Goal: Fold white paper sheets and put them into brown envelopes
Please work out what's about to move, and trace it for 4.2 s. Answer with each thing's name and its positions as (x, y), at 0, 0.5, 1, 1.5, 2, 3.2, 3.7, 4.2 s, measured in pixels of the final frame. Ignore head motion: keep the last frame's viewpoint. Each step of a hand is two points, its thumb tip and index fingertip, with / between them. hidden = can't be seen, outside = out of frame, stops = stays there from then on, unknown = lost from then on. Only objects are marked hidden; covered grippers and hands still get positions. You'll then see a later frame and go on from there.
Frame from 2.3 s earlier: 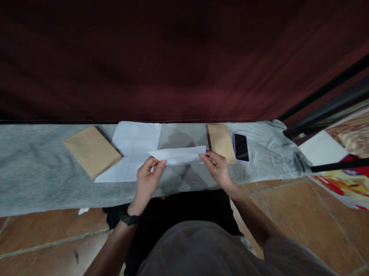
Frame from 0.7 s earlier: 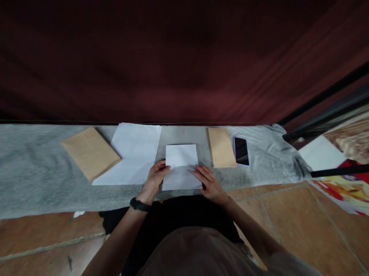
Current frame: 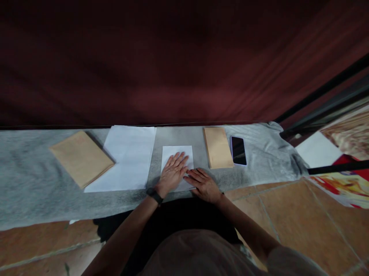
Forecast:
folded white paper sheet: (178, 168) (177, 167) (178, 168) (177, 168) (177, 167) (178, 164) (177, 162) (177, 160)
left hand: (186, 168)/(189, 158) (172, 194)/(176, 179) (162, 191)/(174, 178) (163, 191)/(173, 180) (163, 190)/(174, 180) (164, 182)/(165, 177) (162, 171)/(164, 170) (163, 161)/(163, 161)
right hand: (191, 190)/(185, 179) (191, 189)/(184, 180) (192, 177)/(183, 172) (178, 163)/(175, 154) (166, 169)/(162, 160) (191, 177)/(188, 174) (192, 165)/(190, 166) (190, 159)/(192, 159)

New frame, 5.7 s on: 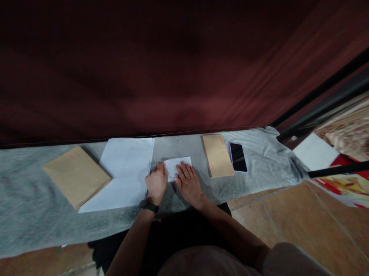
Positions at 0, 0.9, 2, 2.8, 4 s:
left hand: (164, 167)/(161, 168) (164, 166)/(161, 166) (175, 174)/(169, 163) (174, 175)/(169, 163) (175, 177)/(169, 164)
right hand: (176, 179)/(177, 167) (175, 175)/(179, 162) (181, 173)/(183, 162) (177, 174)/(178, 163) (184, 173)/(186, 161)

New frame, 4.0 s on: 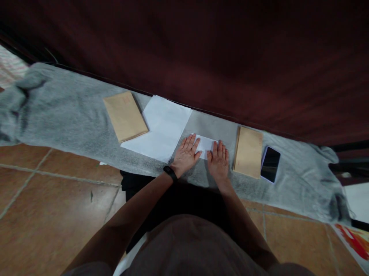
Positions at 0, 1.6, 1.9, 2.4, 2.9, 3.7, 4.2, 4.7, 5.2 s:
folded white paper sheet: (205, 149) (203, 147) (204, 148) (214, 148) (202, 155) stops
right hand: (209, 153)/(215, 143) (209, 159)/(216, 149) (206, 161)/(214, 149) (222, 149)/(212, 146) (218, 161)/(218, 151) (208, 160)/(211, 149) (200, 158)/(201, 146) (207, 158)/(211, 147) (208, 162)/(211, 150)

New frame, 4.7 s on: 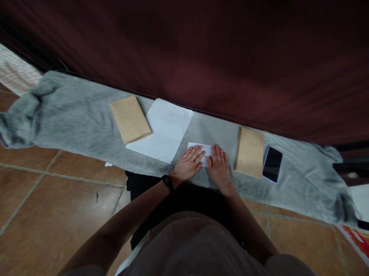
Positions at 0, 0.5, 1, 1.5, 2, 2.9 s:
left hand: (201, 165)/(204, 153) (203, 171)/(208, 160) (204, 171)/(209, 159) (212, 167)/(215, 154) (201, 179)/(207, 166) (196, 179)/(197, 162)
right hand: (208, 159)/(213, 147) (210, 162)/(212, 150) (213, 180)/(212, 166) (212, 180)/(212, 166) (213, 180)/(212, 166) (209, 170)/(212, 157)

